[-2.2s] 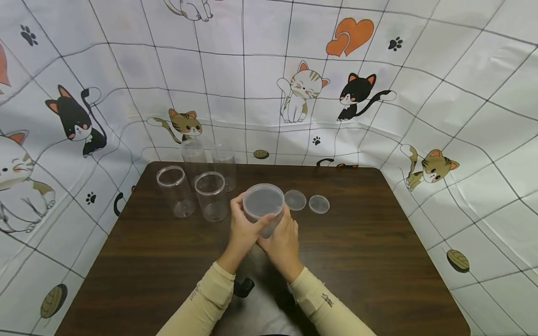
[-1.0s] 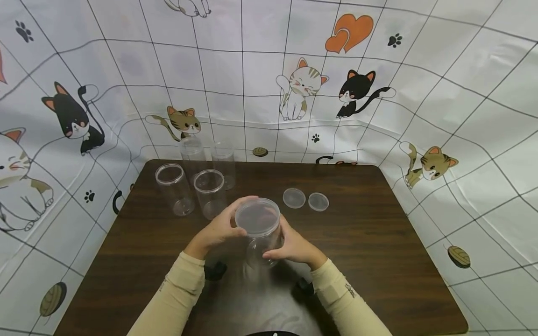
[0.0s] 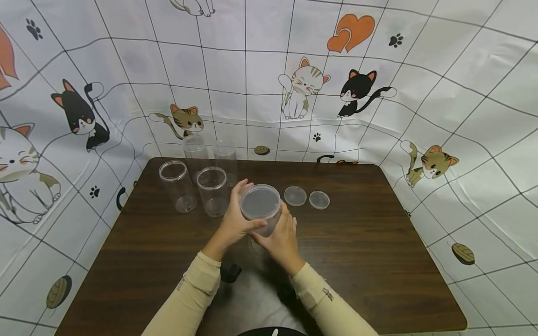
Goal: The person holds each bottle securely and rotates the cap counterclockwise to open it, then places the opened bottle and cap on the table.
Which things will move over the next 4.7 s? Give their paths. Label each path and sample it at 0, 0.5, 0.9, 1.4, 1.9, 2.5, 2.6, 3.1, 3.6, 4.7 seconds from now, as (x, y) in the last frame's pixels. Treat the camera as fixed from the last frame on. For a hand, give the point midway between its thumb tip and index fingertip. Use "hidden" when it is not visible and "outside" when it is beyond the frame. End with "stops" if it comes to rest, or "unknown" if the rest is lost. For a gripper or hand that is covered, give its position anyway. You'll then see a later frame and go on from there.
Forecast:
wide clear plastic jar: (262, 227) (262, 226) (264, 226) (278, 220) (293, 197) (304, 174) (305, 169) (302, 166) stops
large translucent lid: (260, 202) (258, 197) (249, 190) (244, 194) (242, 207) (239, 217) (238, 216) stops
left hand: (255, 198) (256, 195) (244, 189) (235, 196) (233, 212) (230, 226) stops
right hand: (262, 217) (261, 218) (264, 220) (280, 217) (293, 197) (305, 167) (305, 164) (302, 163) (300, 166) (235, 162)

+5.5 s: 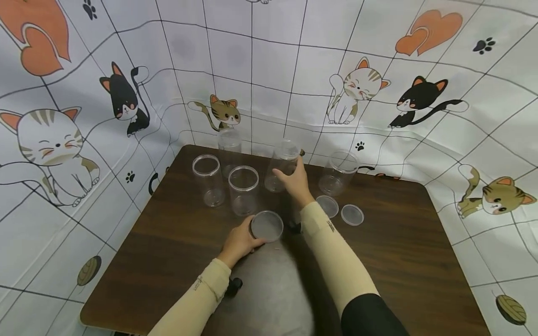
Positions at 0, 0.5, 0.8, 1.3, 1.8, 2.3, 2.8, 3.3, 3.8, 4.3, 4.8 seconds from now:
large translucent lid: (266, 226) (279, 236) stops
narrow clear plastic jar: (282, 167) (305, 223) (298, 254) (299, 255) (294, 252) (290, 254) (297, 265) (293, 249) (296, 247) (299, 266) (300, 246)
small translucent lid: (288, 149) (306, 203) (296, 231) (297, 236) (295, 235) (293, 232) (299, 240) (295, 226) (301, 220) (300, 239) (304, 224)
left hand: (259, 228) (274, 224) (298, 226) (300, 234) (299, 230) (294, 227) (292, 231) (292, 224) (289, 223) (291, 233) (295, 225)
right hand: (280, 162) (299, 216) (290, 242) (290, 245) (289, 242) (285, 242) (291, 250) (289, 236) (291, 235) (293, 248) (297, 235)

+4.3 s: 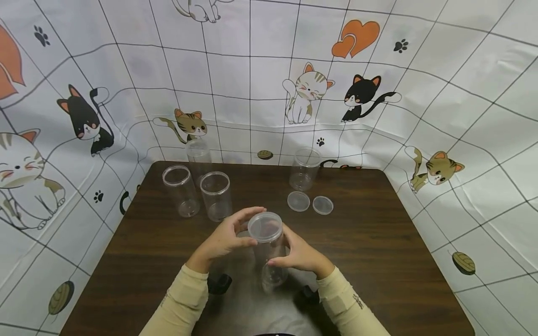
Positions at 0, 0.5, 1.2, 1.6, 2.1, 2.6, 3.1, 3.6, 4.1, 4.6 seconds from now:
narrow clear plastic jar: (270, 253) (270, 236) (267, 250) (268, 250) (268, 235) (267, 235) (268, 246) (267, 234) (269, 232) (266, 246)
small translucent lid: (265, 226) (269, 213) (267, 219) (266, 223) (266, 208) (265, 207) (266, 220) (265, 208) (267, 206) (261, 219)
left hand: (258, 223) (263, 217) (251, 213) (260, 223) (262, 213) (257, 211) (257, 218) (260, 213) (254, 211) (254, 214)
right hand: (263, 238) (267, 228) (261, 235) (261, 239) (264, 225) (263, 224) (262, 234) (263, 223) (264, 222) (259, 232)

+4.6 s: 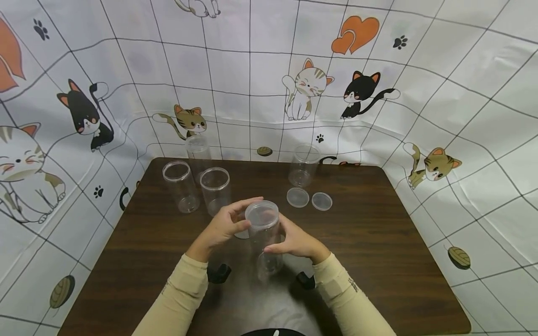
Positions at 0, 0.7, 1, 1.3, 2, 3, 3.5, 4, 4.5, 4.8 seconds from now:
narrow clear plastic jar: (266, 241) (260, 227) (261, 243) (267, 251) (267, 226) (272, 257) (267, 245) (264, 228) (264, 232) (266, 249)
small translucent lid: (261, 214) (257, 203) (260, 210) (263, 220) (263, 203) (264, 225) (263, 216) (261, 205) (263, 205) (265, 219)
left hand: (254, 209) (252, 206) (241, 205) (253, 215) (259, 207) (257, 217) (257, 214) (257, 205) (249, 207) (256, 217)
right hand: (259, 227) (256, 220) (254, 230) (261, 239) (263, 218) (266, 247) (260, 232) (260, 220) (258, 221) (260, 236)

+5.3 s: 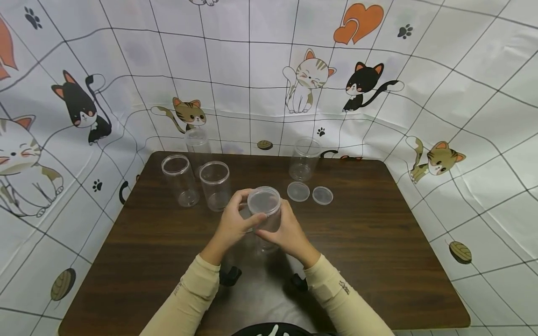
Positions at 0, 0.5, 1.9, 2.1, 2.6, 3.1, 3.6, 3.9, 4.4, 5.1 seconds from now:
small translucent lid: (263, 200) (266, 195) (265, 194) (265, 197) (269, 202) (271, 192) (268, 191) (266, 199) (268, 195) (270, 193)
left hand: (259, 202) (254, 199) (259, 198) (251, 198) (262, 203) (267, 194) (257, 193) (259, 196) (263, 196) (246, 190)
right hand: (260, 214) (261, 210) (263, 208) (259, 212) (266, 220) (266, 206) (265, 207) (263, 214) (265, 209) (266, 207)

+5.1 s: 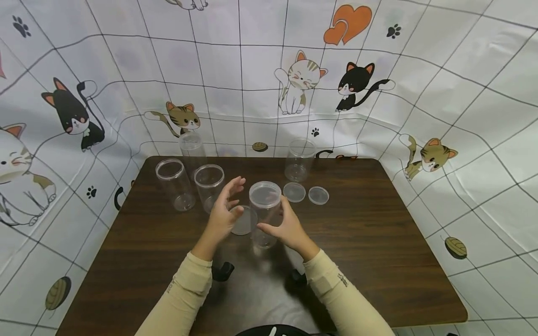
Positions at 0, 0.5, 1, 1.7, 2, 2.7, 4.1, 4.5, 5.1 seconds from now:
narrow clear plastic jar: (265, 218) (263, 223) (261, 220) (265, 220) (266, 220) (266, 219) (270, 176) stops
small translucent lid: (265, 194) (261, 200) (260, 197) (261, 197) (258, 200) (242, 191) (186, 227) stops
left hand: (240, 192) (254, 198) (256, 198) (252, 198) (259, 203) (241, 192) (171, 218) (164, 221) (151, 166)
right hand: (261, 209) (259, 214) (260, 212) (260, 211) (260, 213) (262, 212) (268, 170) (269, 172) (274, 175)

